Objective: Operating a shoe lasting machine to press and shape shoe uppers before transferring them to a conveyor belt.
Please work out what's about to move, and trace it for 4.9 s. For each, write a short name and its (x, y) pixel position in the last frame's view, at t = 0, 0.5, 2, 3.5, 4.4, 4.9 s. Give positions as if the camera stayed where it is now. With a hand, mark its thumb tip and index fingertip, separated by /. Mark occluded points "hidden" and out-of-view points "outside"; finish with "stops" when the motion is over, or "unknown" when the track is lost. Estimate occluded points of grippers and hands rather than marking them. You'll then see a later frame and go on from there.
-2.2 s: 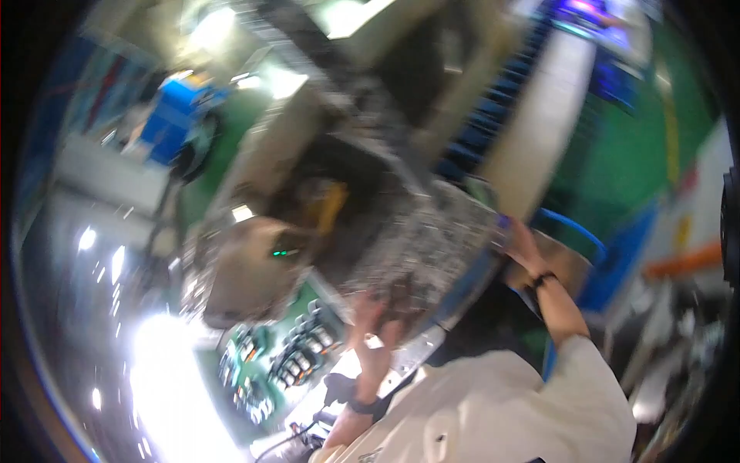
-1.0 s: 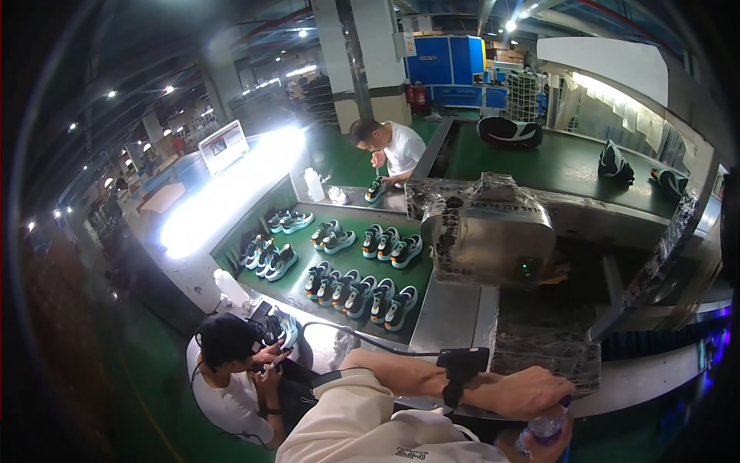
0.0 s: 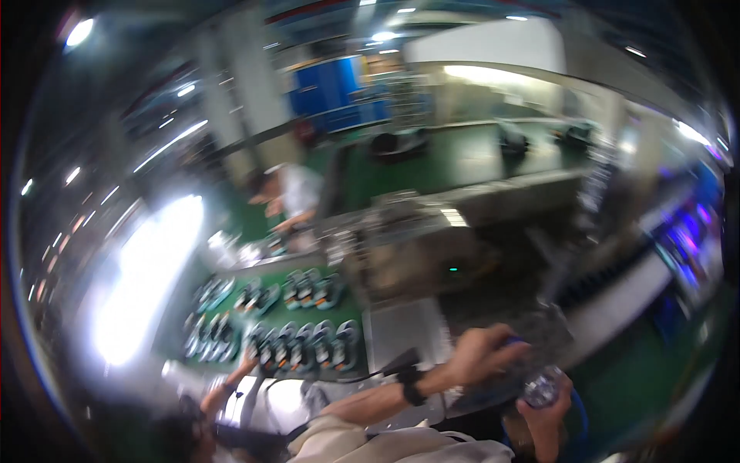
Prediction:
clear water bottle with purple label: (541, 389) (597, 407) hidden hidden hidden hidden
purple bottle cap: (513, 341) (492, 338) (491, 333) (491, 333) hidden hidden
left hand: (523, 348)/(515, 340) (497, 343)/(492, 341) (494, 338)/(494, 335) stops
right hand: (514, 403)/(555, 371) (574, 398)/(625, 363) unknown

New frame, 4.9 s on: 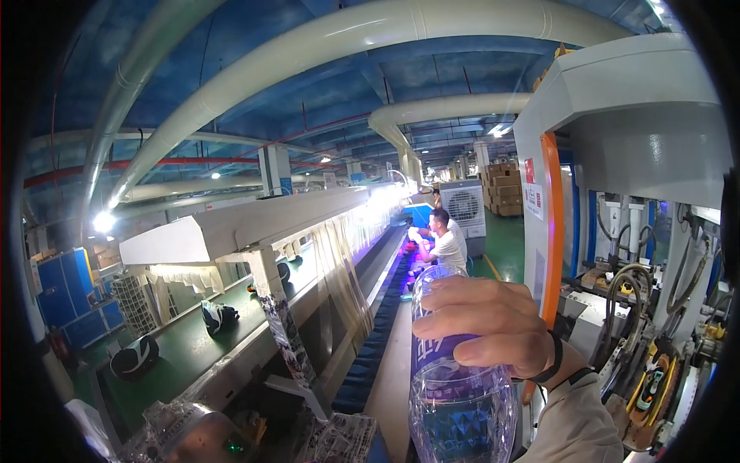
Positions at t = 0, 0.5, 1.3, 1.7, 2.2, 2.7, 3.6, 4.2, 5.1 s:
clear water bottle with purple label: (457, 370) (460, 371) (422, 402) (426, 417) (416, 423) (394, 438) hidden hidden hidden
purple bottle cap: hidden outside (384, 449) outside (396, 453) (389, 457) hidden hidden hidden
black and teal sneaker: (134, 357) (134, 357) (134, 357) (134, 357) (134, 357) (134, 357) (134, 357) (138, 359) (368, 420)
left hand: outside outside/(325, 453) (409, 432)/(391, 412) (410, 423)/(408, 427) (403, 428)/(371, 416) outside outside outside/(360, 462) (309, 441)/(384, 446)
right hand: (450, 362)/(449, 345) (445, 415)/(444, 373) (424, 442)/(408, 413) (419, 459)/(405, 439) (419, 455)/(401, 438) (398, 460)/(391, 440) (166, 352)/(143, 338) (143, 358)/(135, 344) (380, 363)/(375, 352)

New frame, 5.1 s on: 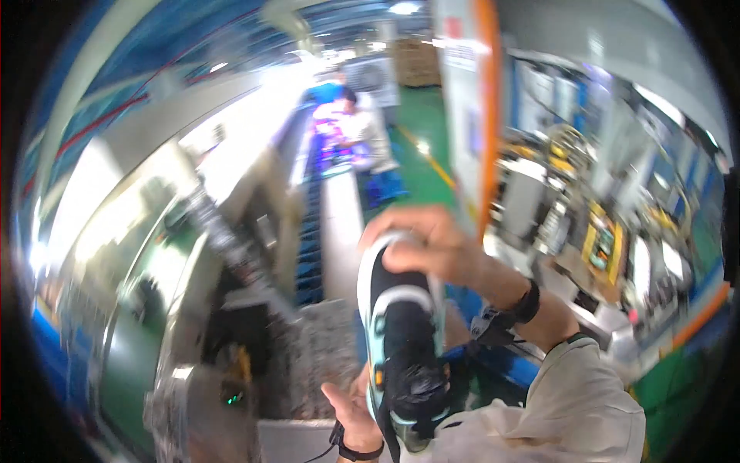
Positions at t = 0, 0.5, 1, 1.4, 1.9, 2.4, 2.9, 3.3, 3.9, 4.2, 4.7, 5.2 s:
black and teal sneaker: (402, 336) (608, 265) (662, 304) (638, 255) (591, 247) (606, 247) (606, 247) hidden hidden hidden hidden hidden
black and teal sneaker: (602, 243) (602, 243) (594, 242) (602, 265) (498, 288) (489, 385) outside outside outside hidden hidden hidden
black and teal sneaker: (154, 268) (154, 268) (154, 268) (154, 268) (154, 268) (154, 268) (154, 268) (154, 268) (132, 327) (124, 269) (449, 321) (606, 309)
left hand: (323, 383)/(397, 350) (598, 281)/(583, 259) (596, 263)/(583, 246) (589, 275)/(588, 276) (477, 326)/(470, 322) (480, 407)/(481, 407) outside outside outside outside (398, 373)/(426, 349) (631, 314)/(618, 293)
right hand: (383, 251)/(366, 237) (603, 291)/(610, 274) (663, 318)/(671, 311) (641, 253)/(647, 252) (592, 245)/(602, 233) (525, 338)/(523, 333) (471, 289)/(466, 283) (193, 276)/(156, 281) (118, 367)/(106, 371) (100, 300)/(88, 265) (424, 260)/(415, 241) (637, 315)/(640, 298)

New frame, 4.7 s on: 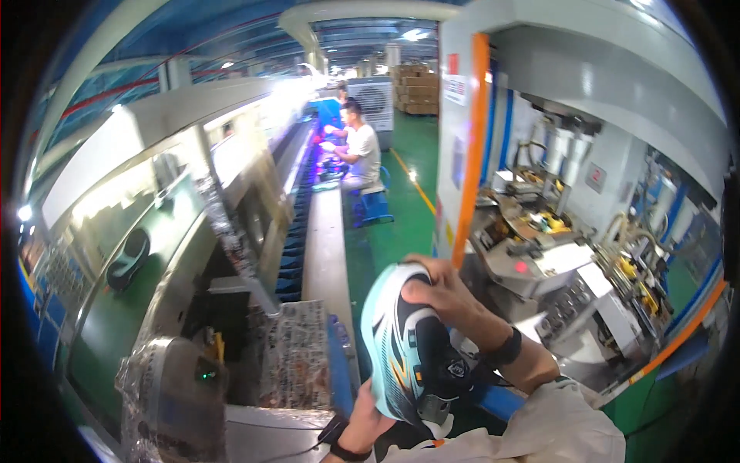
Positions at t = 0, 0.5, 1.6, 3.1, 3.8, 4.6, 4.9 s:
black and teal sneaker: (414, 347) (584, 335) (612, 302) hidden hidden hidden hidden
black and teal sneaker: hidden (643, 299) (622, 294) outside hidden hidden hidden
black and teal sneaker: (128, 259) (128, 259) (128, 259) (128, 259) (116, 303) (197, 461) outside
left hand: (369, 389)/(394, 369) (587, 342)/(575, 325) (595, 324)/(589, 321) outside outside outside outside
right hand: (398, 291)/(390, 275) (594, 343)/(597, 328) (619, 291)/(623, 290) (494, 322)/(494, 316) (107, 383)/(69, 367) unknown

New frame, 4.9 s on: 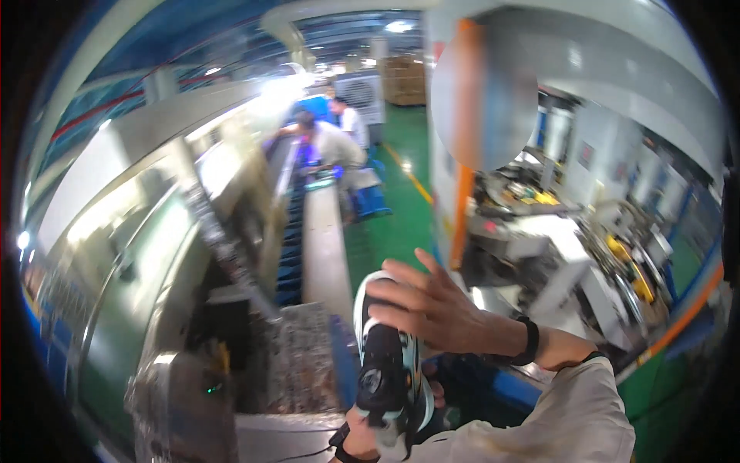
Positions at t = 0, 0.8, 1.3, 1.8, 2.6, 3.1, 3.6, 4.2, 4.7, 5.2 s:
black and teal sneaker: (391, 359) (654, 320) (656, 308) (595, 269) (604, 270) (604, 270) hidden hidden hidden hidden
black and teal sneaker: hidden (603, 274) (585, 280) (552, 308) (498, 423) outside outside hidden hidden outside
black and teal sneaker: (80, 400) (80, 400) (80, 400) (80, 400) (80, 400) (80, 400) (80, 400) (80, 400) (90, 395) (351, 377)
left hand: (367, 397)/(419, 367) (604, 285)/(583, 277) (589, 281)/(583, 279) (548, 325)/(533, 316) (515, 433)/(504, 432) outside outside unknown
right hand: (398, 337)/(373, 308) (655, 336)/(661, 327) (662, 313)/(670, 307) (592, 271)/(599, 267) (532, 358)/(530, 354) (526, 347)/(526, 341) (409, 338)/(403, 326) (354, 379)/(346, 369) (353, 389)/(346, 378) (389, 366)/(350, 302)

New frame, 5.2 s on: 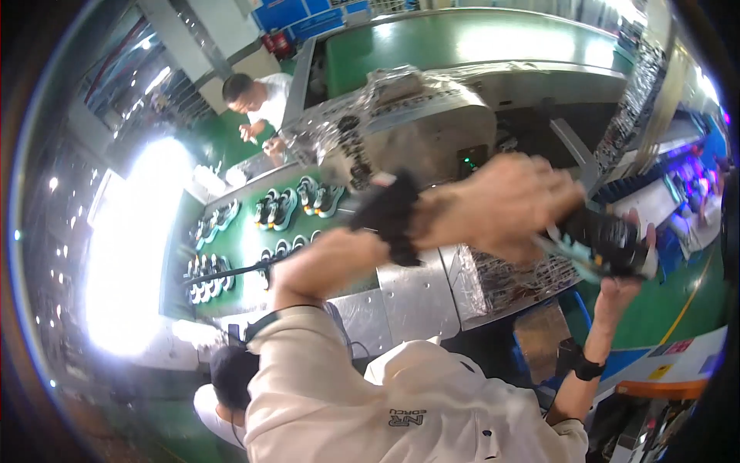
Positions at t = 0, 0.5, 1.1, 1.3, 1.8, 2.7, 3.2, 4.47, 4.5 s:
black and teal sneaker: (599, 243) (576, 263) (564, 255) (566, 248) (584, 261) hidden hidden outside outside
black and teal sneaker: hidden hidden hidden outside outside outside outside (505, 435) (499, 431)
left hand: (534, 241)/(575, 191) (549, 266)/(558, 213) (533, 250)/(544, 205) (538, 244)/(553, 200) (533, 226)/(538, 187) outside outside (487, 440)/(488, 429) (481, 435)/(482, 425)
right hand: (608, 283)/(643, 235) (589, 278)/(597, 225) (556, 256)/(569, 218) (557, 250)/(570, 223) (570, 260)/(596, 246) unknown

